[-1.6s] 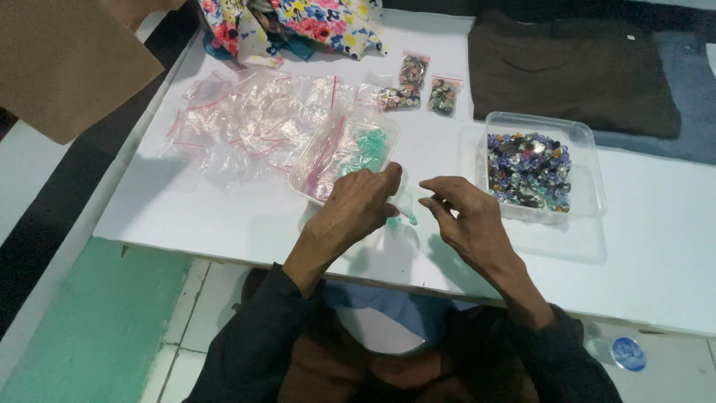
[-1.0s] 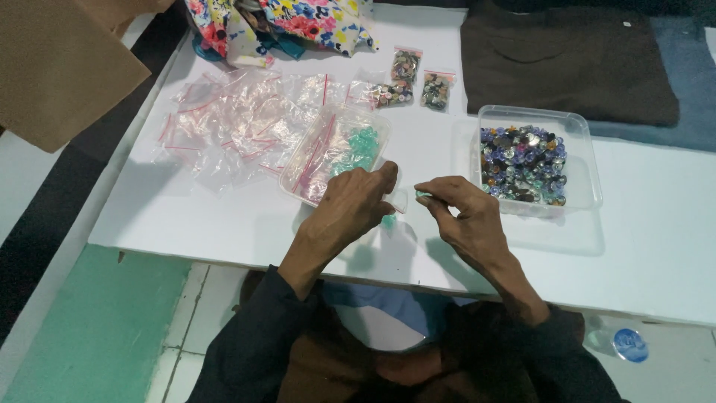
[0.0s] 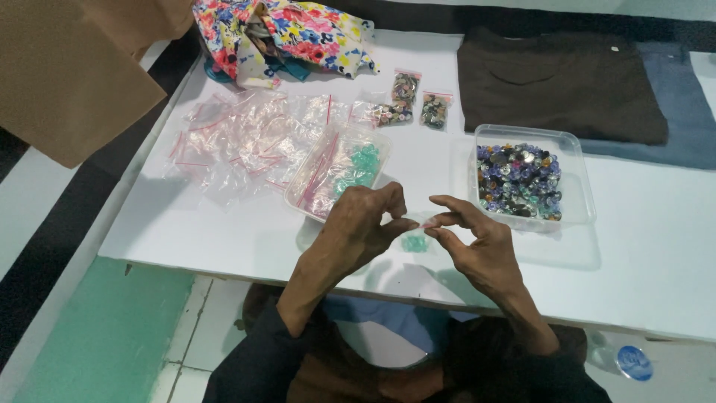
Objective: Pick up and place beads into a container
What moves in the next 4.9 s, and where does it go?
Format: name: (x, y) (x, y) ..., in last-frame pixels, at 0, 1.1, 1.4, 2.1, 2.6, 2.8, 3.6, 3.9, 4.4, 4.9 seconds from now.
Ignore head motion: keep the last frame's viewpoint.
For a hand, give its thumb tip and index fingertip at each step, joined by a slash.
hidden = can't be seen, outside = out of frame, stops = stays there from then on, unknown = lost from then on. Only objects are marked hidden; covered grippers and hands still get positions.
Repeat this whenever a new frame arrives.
small zip bag of teal beads: (416, 235) (388, 199) (357, 153) (352, 151) (351, 149) (353, 146) (389, 147) stops
left hand: (410, 227)/(401, 214) (363, 168)/(362, 168) (341, 120)/(336, 123) (335, 141)/(341, 135) (333, 156)/(342, 144) (332, 159)/(340, 141) (370, 131)/(367, 118) (505, 173)/(515, 164) (499, 198)/(505, 173) (527, 171)/(545, 153)
right hand: (431, 232)/(430, 199) (413, 207)/(410, 204) (380, 152)/(380, 149) (361, 154)/(365, 142) (361, 162)/(366, 140) (361, 161)/(367, 140) (456, 167)/(454, 153) (540, 179)/(525, 171) (532, 196)/(527, 181) (564, 176)/(547, 167)

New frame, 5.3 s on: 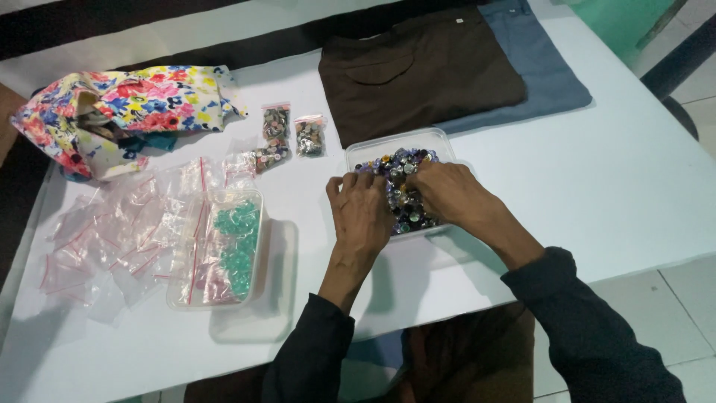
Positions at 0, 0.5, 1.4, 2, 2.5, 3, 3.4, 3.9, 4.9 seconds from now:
left hand: (378, 203)/(383, 188) (370, 214)/(375, 183) (353, 197)/(365, 174) (377, 185)/(389, 184) (386, 194)/(387, 199) (379, 185)/(389, 185) (382, 181)/(395, 174) (385, 182)/(390, 182) (396, 203)/(399, 198)
right hand: (427, 192)/(421, 185) (399, 202)/(394, 198) (382, 204)/(377, 199) (410, 184)/(398, 175) (407, 193)/(394, 186) (403, 196)/(391, 190) (398, 186)/(387, 172) (432, 189)/(424, 182) (433, 198)/(428, 193)

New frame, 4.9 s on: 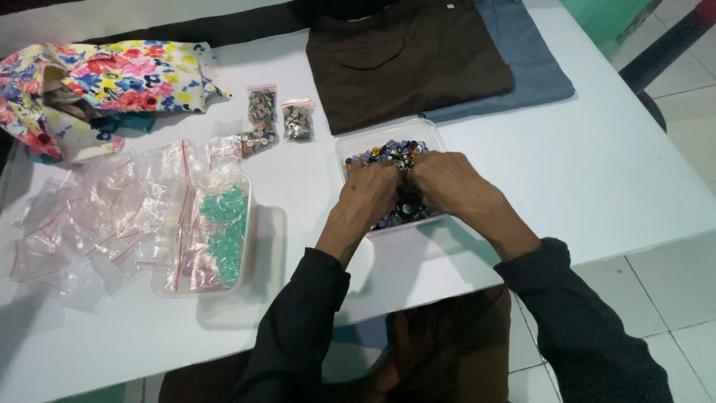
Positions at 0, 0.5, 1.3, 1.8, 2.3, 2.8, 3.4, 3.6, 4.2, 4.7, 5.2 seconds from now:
small bunch of purple beads: hidden hidden hidden hidden (394, 160) (311, 216) (312, 224) (309, 222) (304, 224) (316, 224) hidden
left hand: (389, 188)/(392, 183) (388, 173)/(393, 177) (394, 175)/(402, 164) (396, 184)/(402, 172) (399, 169)/(401, 153) (314, 219)/(310, 216) (317, 228)/(315, 222) (316, 229)/(313, 220) (308, 231)/(302, 213) (311, 233)/(311, 221) (348, 221)/(347, 215)
right hand: (427, 184)/(422, 179) (413, 167)/(405, 162) (433, 177)/(419, 170) (433, 182)/(427, 177) (400, 157)/(398, 151) (317, 217)/(307, 208) (316, 224)/(313, 216) (314, 223)/(314, 216) (329, 225)/(323, 206) (331, 223)/(328, 207) (407, 193)/(397, 183)

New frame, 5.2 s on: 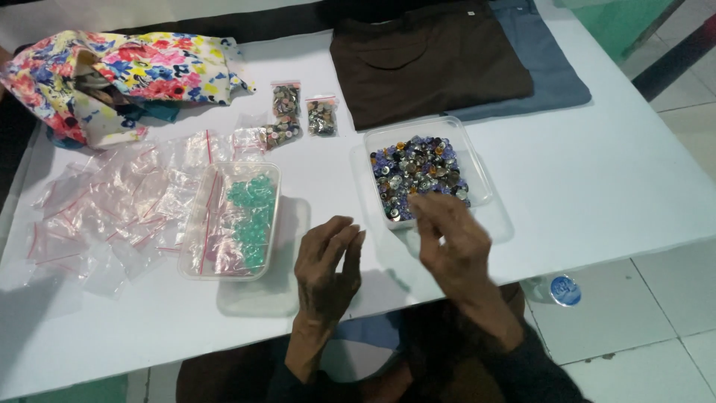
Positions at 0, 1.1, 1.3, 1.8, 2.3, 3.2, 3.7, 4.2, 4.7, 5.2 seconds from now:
left hand: (360, 235)/(360, 230) (423, 180)/(425, 179) (409, 178)/(416, 177) (407, 177)/(419, 170) (407, 178)/(419, 171) (395, 174)/(400, 171) (400, 173)/(401, 171) (414, 174)/(416, 173) (414, 162)/(423, 153) (419, 164)/(425, 155)
right hand: (419, 210)/(410, 200) (451, 174)/(446, 174) (453, 164)/(452, 162) (437, 169)/(433, 171) (453, 170)/(449, 166) (437, 171)/(425, 172) (438, 183)/(430, 179) (435, 173)/(424, 171) (431, 139)/(422, 155) (430, 164)/(423, 158)

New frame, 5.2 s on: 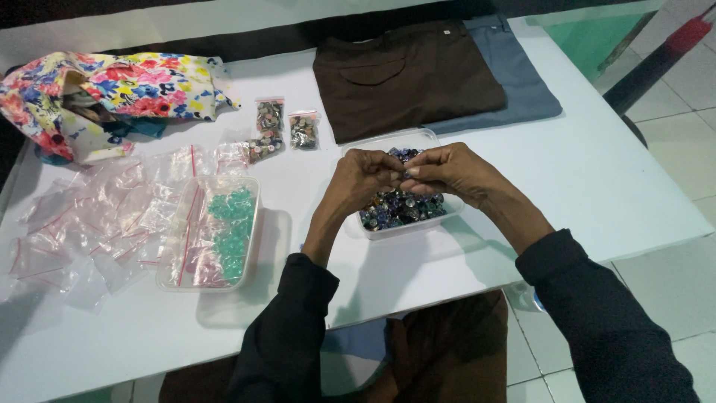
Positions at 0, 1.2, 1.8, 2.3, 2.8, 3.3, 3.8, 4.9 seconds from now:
small bunch of purple beads: (306, 248) (306, 248) (314, 249) (320, 250) (326, 252) stops
small bunch of purple beads: (406, 175) (319, 256) (320, 257) (324, 260) stops
left hand: (399, 174)/(406, 166) (308, 261)/(297, 235) (313, 267)/(304, 241) (364, 251)/(359, 236) (405, 207)/(413, 198) (404, 206)/(416, 193) (403, 211)/(418, 200) (398, 202)/(410, 184)
right hand: (410, 175)/(404, 169) (328, 258)/(327, 233) (325, 262)/(324, 236) (405, 233)/(399, 226) (450, 195)/(445, 189) (448, 170)/(435, 174) (427, 179)/(420, 170) (425, 184)/(418, 179)

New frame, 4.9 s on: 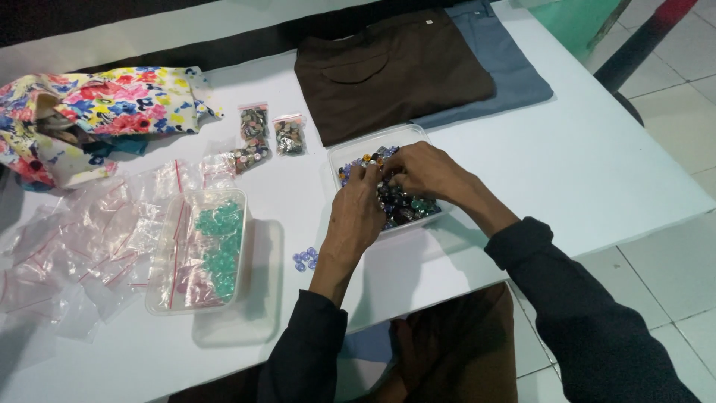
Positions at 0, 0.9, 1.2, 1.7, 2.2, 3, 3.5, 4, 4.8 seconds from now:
left hand: (366, 200)/(377, 181) (369, 201)/(378, 183) (373, 199)/(386, 191) (373, 181)/(379, 177) (378, 179)/(383, 171) (387, 180)/(386, 168) (371, 184)/(377, 175) (371, 186)/(375, 181) (376, 189)/(378, 187)
right hand: (394, 179)/(388, 174) (394, 184)/(389, 183) (402, 181)/(400, 179) (401, 182)/(397, 179) (402, 182)/(387, 167) (397, 175)/(393, 158) (399, 183)/(400, 176) (405, 183)/(393, 179) (396, 161)/(390, 161)

